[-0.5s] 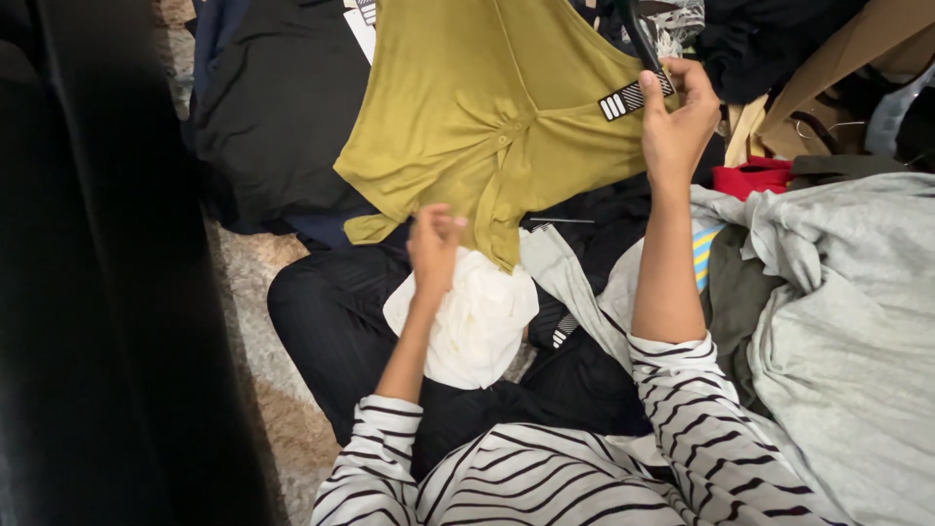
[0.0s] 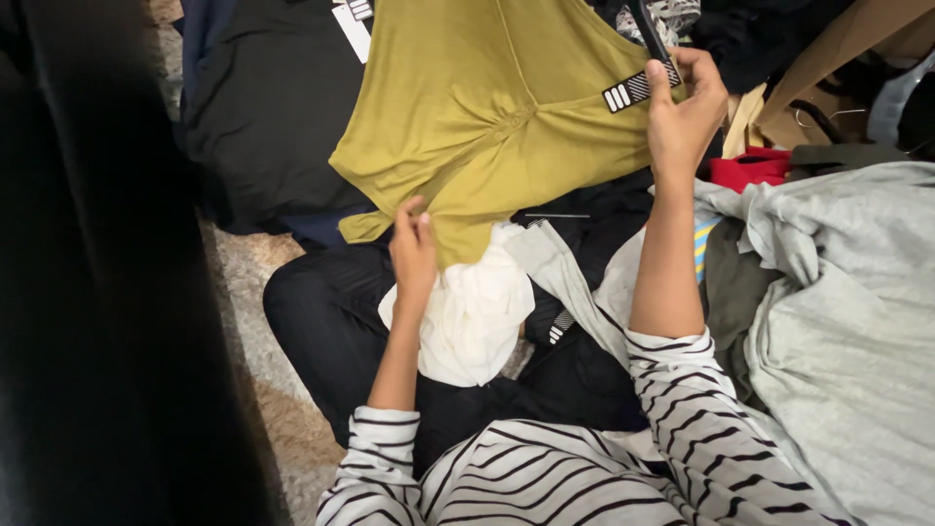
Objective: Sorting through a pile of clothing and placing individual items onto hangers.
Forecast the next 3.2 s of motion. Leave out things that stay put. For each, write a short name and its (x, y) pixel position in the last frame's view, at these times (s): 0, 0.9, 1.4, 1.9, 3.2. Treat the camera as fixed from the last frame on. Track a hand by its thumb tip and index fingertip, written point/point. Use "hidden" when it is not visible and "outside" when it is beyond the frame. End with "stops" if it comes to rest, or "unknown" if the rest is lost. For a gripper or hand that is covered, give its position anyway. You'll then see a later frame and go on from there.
olive-green top with black hanger: (479, 114) (485, 111) (485, 110) (487, 111) (577, 143)
left hand: (425, 217)/(421, 200) (438, 209)/(418, 207) (462, 217)/(428, 213) (449, 217)/(430, 227) (440, 237)/(430, 196)
right hand: (658, 61)/(666, 56) (656, 62)/(665, 55) (656, 61)/(667, 54) (655, 62)/(666, 54) (826, 183)/(843, 180)

